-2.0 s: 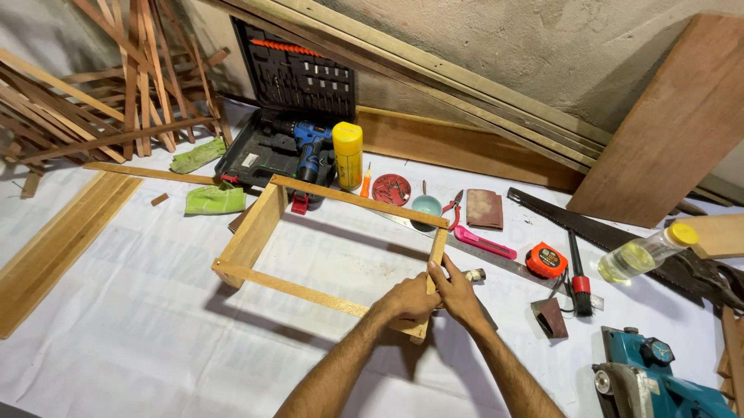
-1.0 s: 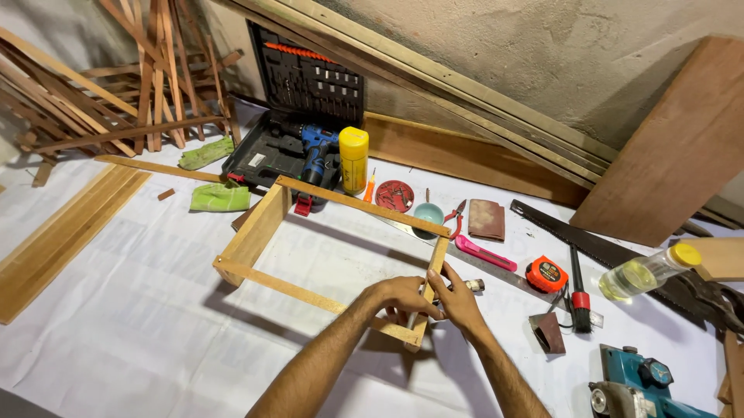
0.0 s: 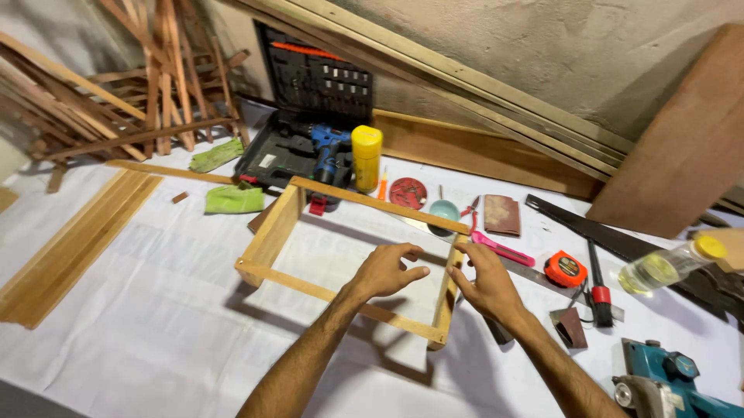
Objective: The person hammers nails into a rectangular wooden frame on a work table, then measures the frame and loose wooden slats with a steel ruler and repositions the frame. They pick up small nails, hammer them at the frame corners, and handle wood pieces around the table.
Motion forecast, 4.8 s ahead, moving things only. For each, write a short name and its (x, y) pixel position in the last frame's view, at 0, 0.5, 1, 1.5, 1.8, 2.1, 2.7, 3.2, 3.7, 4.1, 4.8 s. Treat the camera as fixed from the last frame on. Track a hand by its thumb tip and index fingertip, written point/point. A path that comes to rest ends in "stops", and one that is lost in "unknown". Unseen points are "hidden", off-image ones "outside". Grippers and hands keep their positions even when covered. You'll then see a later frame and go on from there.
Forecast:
light wooden slat: (96, 250) (96, 250) (96, 250) (96, 250) (105, 248) (108, 246) (112, 242) (107, 241) (185, 204) (317, 211) (378, 212)
light wooden slat: (87, 247) (87, 247) (87, 247) (87, 247) (87, 247) (87, 247) (94, 242) (120, 229) stops
left hand: (426, 272)/(419, 252) (281, 230)/(281, 215) (151, 220)/(149, 214) (104, 203)/(100, 195) (111, 201)/(108, 197) (115, 201)/(111, 197) (126, 210)/(120, 200) (130, 203)/(119, 190) (203, 194)/(206, 178) (331, 216)/(334, 205) (381, 205)/(382, 191)
right hand: (450, 270)/(456, 246) (293, 231)/(289, 205) (164, 208)/(160, 192) (130, 193)/(135, 175) (126, 189)/(132, 158) (130, 191)/(144, 157) (130, 191)/(145, 150) (161, 171)/(172, 165) (269, 181)/(266, 173) (404, 230)/(397, 217) (462, 241)/(471, 229)

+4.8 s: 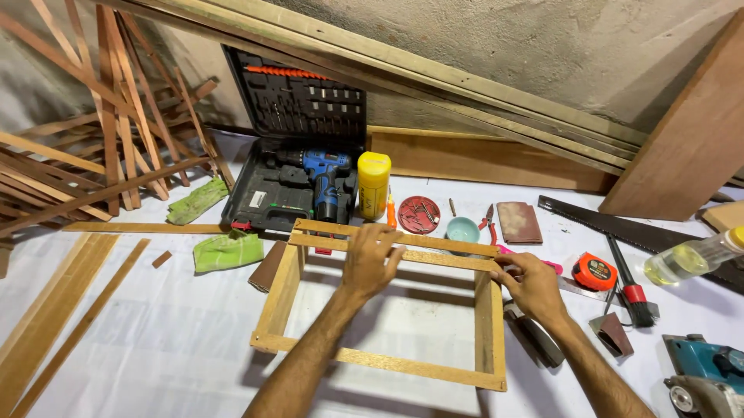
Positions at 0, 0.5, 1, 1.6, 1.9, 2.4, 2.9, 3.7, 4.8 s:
long steel ruler: (566, 284) (566, 284) (566, 284) (566, 284) (566, 284) (566, 284) (544, 261) (533, 264) (553, 257)
left hand: (403, 250)/(401, 234) (315, 232)/(290, 221) (319, 231)/(289, 213) (319, 231)/(293, 215) (358, 232)/(341, 211) (490, 264)/(491, 249) (497, 263)/(495, 251) (498, 267)/(500, 255) (499, 275)/(503, 259)
right hand: (492, 272)/(498, 256) (493, 270)/(501, 257) (493, 267)/(503, 253) (493, 264)/(501, 250) (507, 270)/(522, 252) (526, 286)/(529, 274) (524, 279)/(527, 263) (526, 274)/(520, 265) (560, 278)/(549, 263)

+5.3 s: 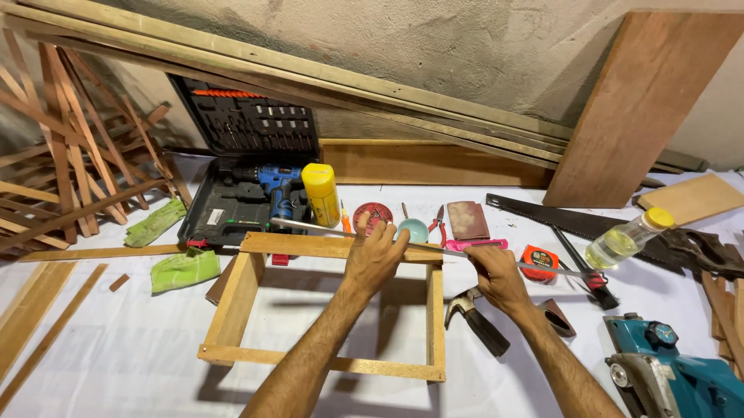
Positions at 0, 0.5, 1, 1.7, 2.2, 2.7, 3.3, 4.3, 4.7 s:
long steel ruler: (442, 251) (417, 325) outside (268, 398) (332, 398) (351, 417) outside outside outside
left hand: (400, 244)/(402, 233) (412, 282)/(404, 287) (439, 290)/(433, 294) (431, 281)/(421, 256) (433, 287)/(422, 255) (432, 277)/(422, 253) (434, 275)/(428, 247) (431, 317)/(430, 292) (431, 350)/(426, 328)
right hand: (473, 261)/(466, 251) (489, 224)/(519, 204) (454, 250)/(482, 220) (422, 350)/(438, 317) (424, 354)/(443, 327) (428, 353)/(444, 326) (424, 374)/(451, 364) (438, 364)/(440, 366) (434, 363)/(440, 367)

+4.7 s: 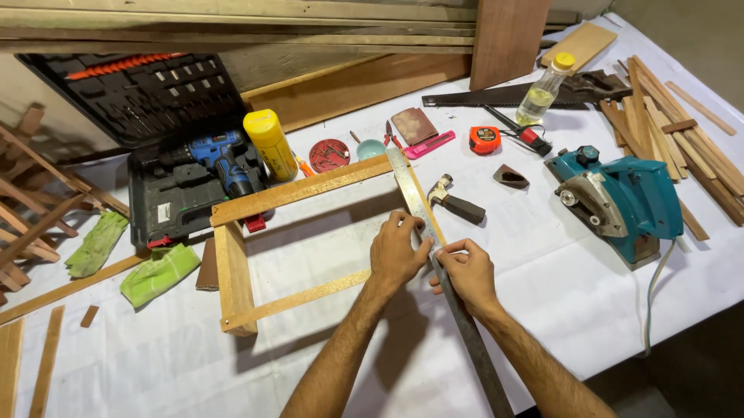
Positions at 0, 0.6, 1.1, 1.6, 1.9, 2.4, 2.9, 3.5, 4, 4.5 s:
long steel ruler: (444, 276) (445, 274) (446, 277) (444, 277) (446, 279) (444, 275) (391, 260) (196, 325) (99, 396) (75, 396)
left hand: (431, 243)/(420, 228) (434, 241)/(429, 241) (430, 242)/(426, 241) (410, 218)/(414, 226) (417, 236)/(414, 228) (414, 239)/(410, 231) (363, 245)/(355, 226) (192, 336)/(176, 333) (92, 403)/(55, 402) (74, 404)/(43, 400)
right hand: (438, 252)/(443, 254) (453, 253)/(449, 255) (447, 257)/(443, 257) (445, 259)/(442, 258) (444, 259)/(442, 259) (446, 262)/(443, 264) (391, 249)/(390, 248) (136, 289)/(140, 283) (86, 338)/(94, 330) (58, 350)/(75, 341)

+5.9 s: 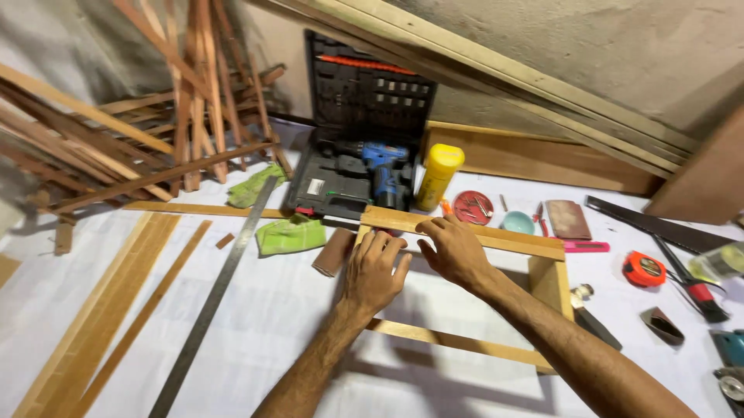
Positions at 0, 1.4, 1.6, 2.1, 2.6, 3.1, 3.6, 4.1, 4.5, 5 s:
light wooden slat: (460, 240) (439, 234) (440, 234) (444, 233) stops
left hand: (408, 256)/(402, 245) (530, 251)/(541, 238) (531, 252)/(542, 239) (552, 248)/(550, 238) (549, 251)/(550, 241) (549, 251)/(556, 237) (541, 261)/(558, 238) (524, 209)/(521, 204) (474, 190)/(473, 186) (467, 197)/(462, 195)
right hand: (420, 244)/(419, 231) (560, 256)/(564, 245) (560, 256)/(564, 246) (564, 257)/(567, 245) (569, 257)/(569, 249) (575, 256)/(572, 249) (573, 255)/(572, 248) (552, 209)/(552, 201) (490, 198)/(487, 195) (481, 202)/(478, 199)

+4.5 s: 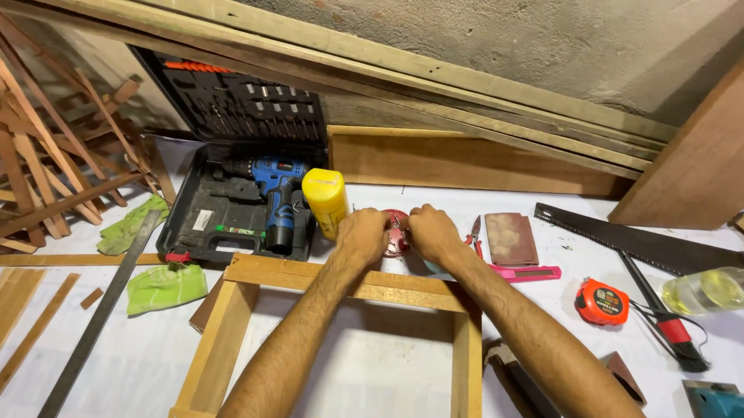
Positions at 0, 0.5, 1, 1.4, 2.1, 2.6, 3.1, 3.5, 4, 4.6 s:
claw hammer with black handle: (511, 377) (511, 377) (511, 377) (511, 377) (511, 377) (511, 377) (511, 377) (511, 377) (511, 377) (505, 356)
small metal nail: hidden hidden hidden hidden hidden hidden (411, 212) (438, 235) (494, 317) (484, 330)
left hand: (385, 231)/(386, 225) (385, 235)/(382, 230) (385, 241)/(382, 231) (385, 239)/(382, 230) (388, 239)/(383, 231) (386, 235)/(383, 228) (410, 214)/(404, 212) (441, 238)/(436, 232) (491, 310)/(483, 306) (486, 331)/(480, 326)
right hand: (410, 237)/(407, 232) (403, 239)/(401, 235) (399, 245)/(405, 240) (408, 236)/(403, 225) (402, 242)/(404, 229) (399, 240)/(405, 224) (413, 218)/(419, 213) (444, 242)/(451, 237) (503, 329)/(504, 318) (514, 404)/(531, 382)

